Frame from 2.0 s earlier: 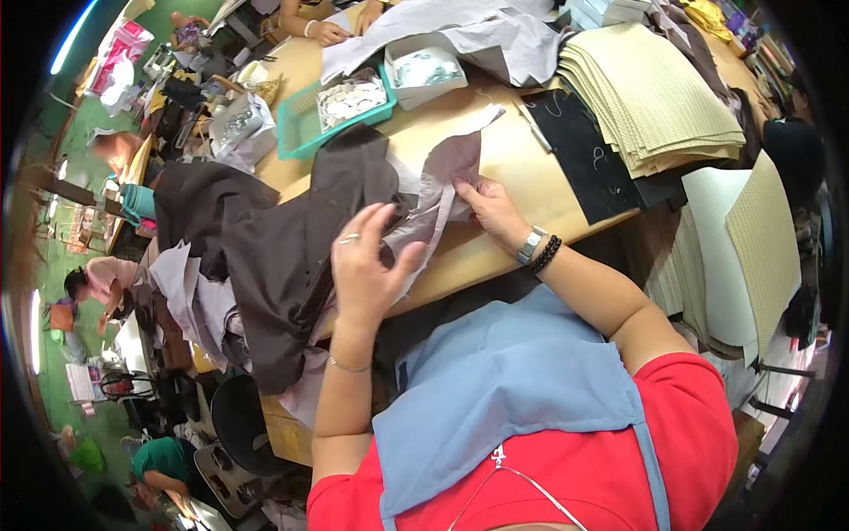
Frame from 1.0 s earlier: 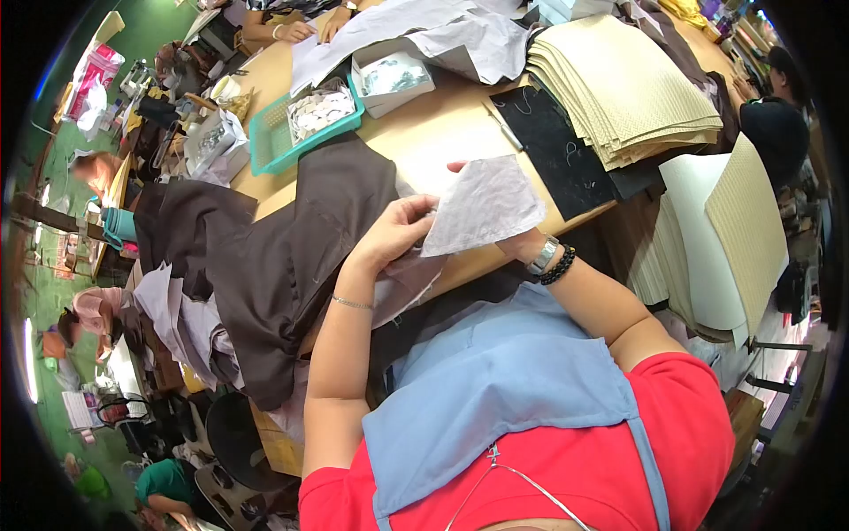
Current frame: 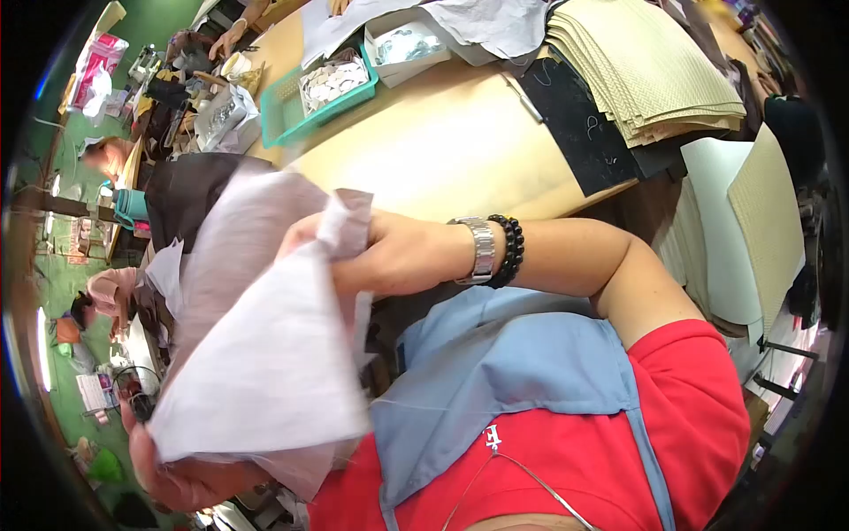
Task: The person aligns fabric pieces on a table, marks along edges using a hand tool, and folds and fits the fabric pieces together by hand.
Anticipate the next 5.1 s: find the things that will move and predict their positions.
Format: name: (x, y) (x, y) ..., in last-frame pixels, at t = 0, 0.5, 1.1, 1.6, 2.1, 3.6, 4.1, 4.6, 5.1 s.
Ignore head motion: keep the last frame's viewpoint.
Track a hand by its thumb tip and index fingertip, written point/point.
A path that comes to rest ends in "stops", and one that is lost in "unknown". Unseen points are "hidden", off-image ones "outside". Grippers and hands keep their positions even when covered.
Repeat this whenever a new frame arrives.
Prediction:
brown and lilac sewn fabric piece: (265, 319) (438, 226) (440, 229) (451, 232) (463, 242) (447, 268) stops
gray-handled pointed tool: (525, 102) (525, 102) (525, 102) (525, 102) (525, 102) (530, 104) (495, 151) (464, 191) (469, 189)
left hand: (143, 322)/(132, 297) (425, 167)/(412, 166) (431, 176)/(416, 159) (457, 210)/(437, 172) (467, 231)/(440, 179) (451, 251)/(406, 201) (451, 245)/(405, 199) (455, 249)/(415, 195) (455, 250)/(421, 198)
right hand: (301, 300)/(276, 280) (498, 134)/(506, 107) (491, 127)/(494, 89) (476, 168)/(470, 150) (491, 251)/(483, 239) (531, 101)/(514, 91) (483, 168)/(476, 161) (447, 210)/(440, 204) (454, 206)/(450, 201)

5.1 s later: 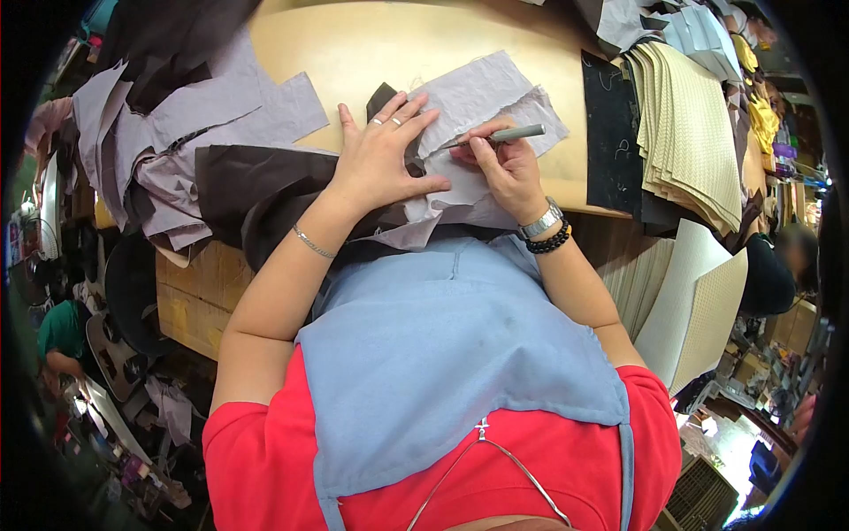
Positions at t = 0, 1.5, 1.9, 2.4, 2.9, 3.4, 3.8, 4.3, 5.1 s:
brown and lilac sewn fabric piece: (427, 203) (427, 203) (427, 203) (432, 205) (447, 175) (448, 186) stops
gray-handled pointed tool: (501, 135) (491, 152) (507, 150) (555, 134) (560, 132) (569, 135) (564, 136) stops
left hand: (443, 187)/(434, 114) (443, 186)/(437, 119) (443, 186)/(446, 128) (443, 187)/(451, 136) (443, 186)/(450, 135) (474, 172)/(473, 108) (474, 176)/(472, 105) unknown
right hand: (473, 143)/(470, 135) (462, 157)/(460, 150) (476, 154)/(473, 148) (518, 132)/(518, 125) stops

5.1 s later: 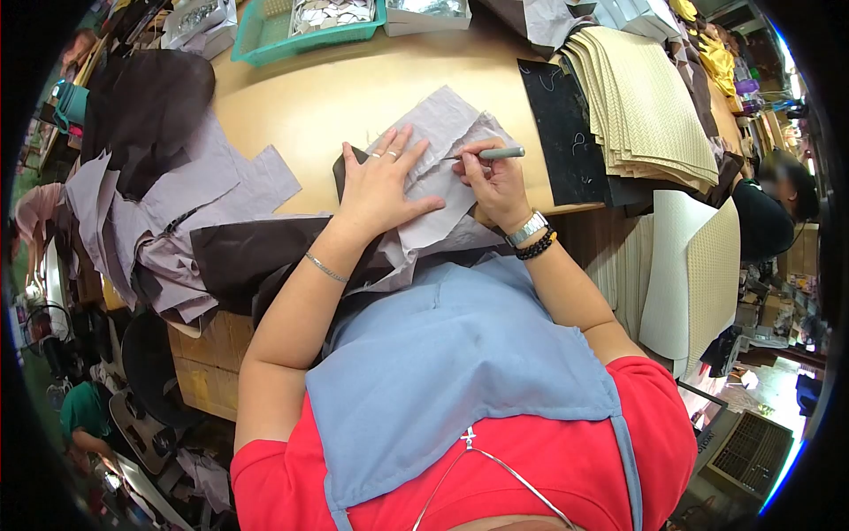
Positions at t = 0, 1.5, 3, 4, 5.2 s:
gray-handled pointed tool: (490, 154) (509, 126) (511, 136) (487, 139) (522, 133)
right hand: (464, 159)/(464, 153) (487, 126)/(488, 123) (489, 134)/(494, 130) (466, 143)/(469, 141) (511, 136)/(507, 131)

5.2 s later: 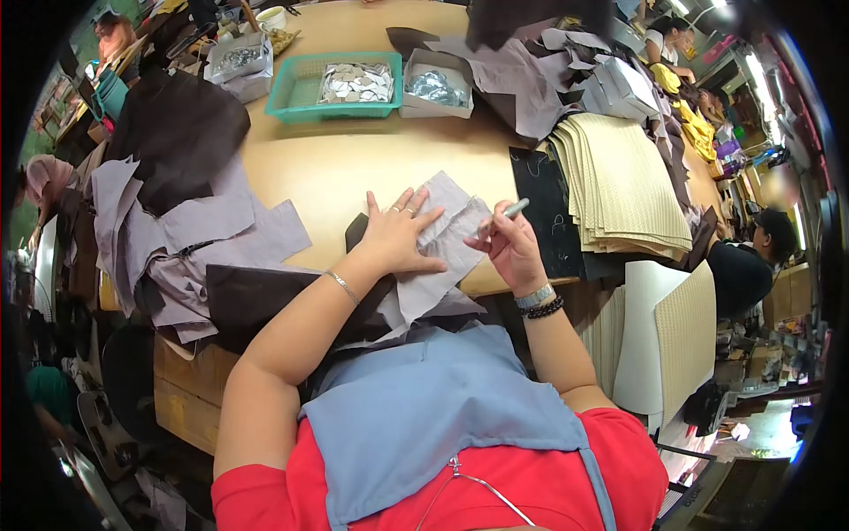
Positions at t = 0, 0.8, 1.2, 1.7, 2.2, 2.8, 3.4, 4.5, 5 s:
brown and lilac sewn fabric piece: (414, 284) (400, 311) stops
gray-handled pointed tool: (505, 215) (474, 230) (487, 234) (470, 238) (454, 236) (444, 234) (457, 233) (438, 246) (445, 246)
left hand: (442, 271)/(438, 210) (411, 297)/(397, 240) (410, 297)/(397, 240) unknown
right hand: (496, 218)/(493, 213) (459, 232)/(462, 228) (470, 235)/(475, 228) (452, 242)/(456, 234) (438, 241)/(441, 240) (426, 243)/(427, 243) (441, 239)/(444, 237) (421, 250)/(424, 250) (430, 251)/(432, 248)

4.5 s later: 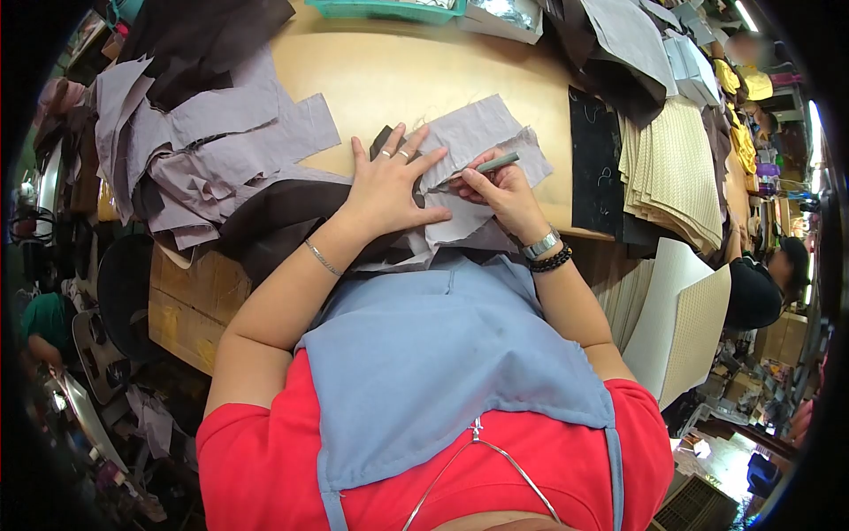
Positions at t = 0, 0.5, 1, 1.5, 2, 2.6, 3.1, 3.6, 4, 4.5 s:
gray-handled pointed tool: (486, 166) (494, 167) (503, 169) (499, 170) (508, 169) stops
right hand: (467, 167)/(468, 168) (477, 170)/(478, 168) (482, 168)/(485, 169) (478, 170)/(483, 168) (489, 167)/(491, 165) stops

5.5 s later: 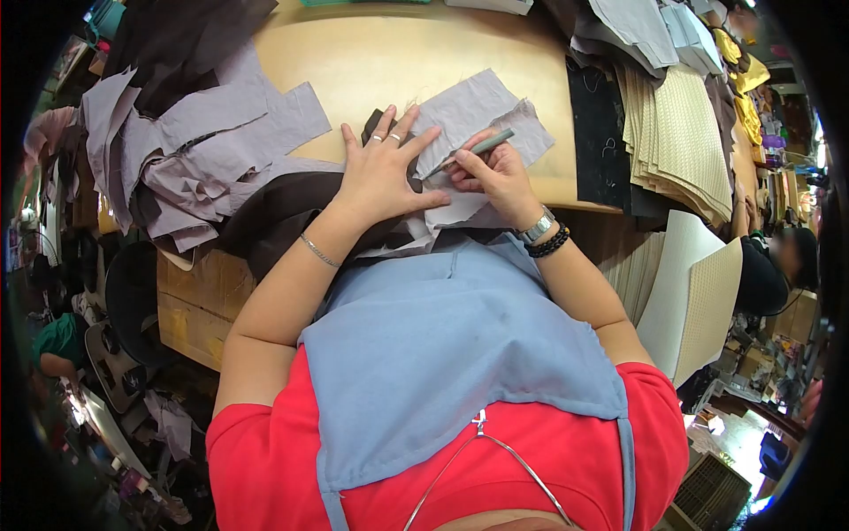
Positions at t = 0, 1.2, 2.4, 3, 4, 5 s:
brown and lilac sewn fabric piece: (430, 216) (430, 216) (430, 216) (443, 181) (434, 155) (436, 157)
gray-handled pointed tool: (479, 147) (487, 150) (491, 143) (571, 99) (565, 104) (565, 104)
right hand: (459, 153)/(462, 149) (467, 152)/(472, 148) (480, 141)/(474, 140) (543, 121)/(554, 104) (496, 104)/(490, 83) (486, 110)/(482, 92)

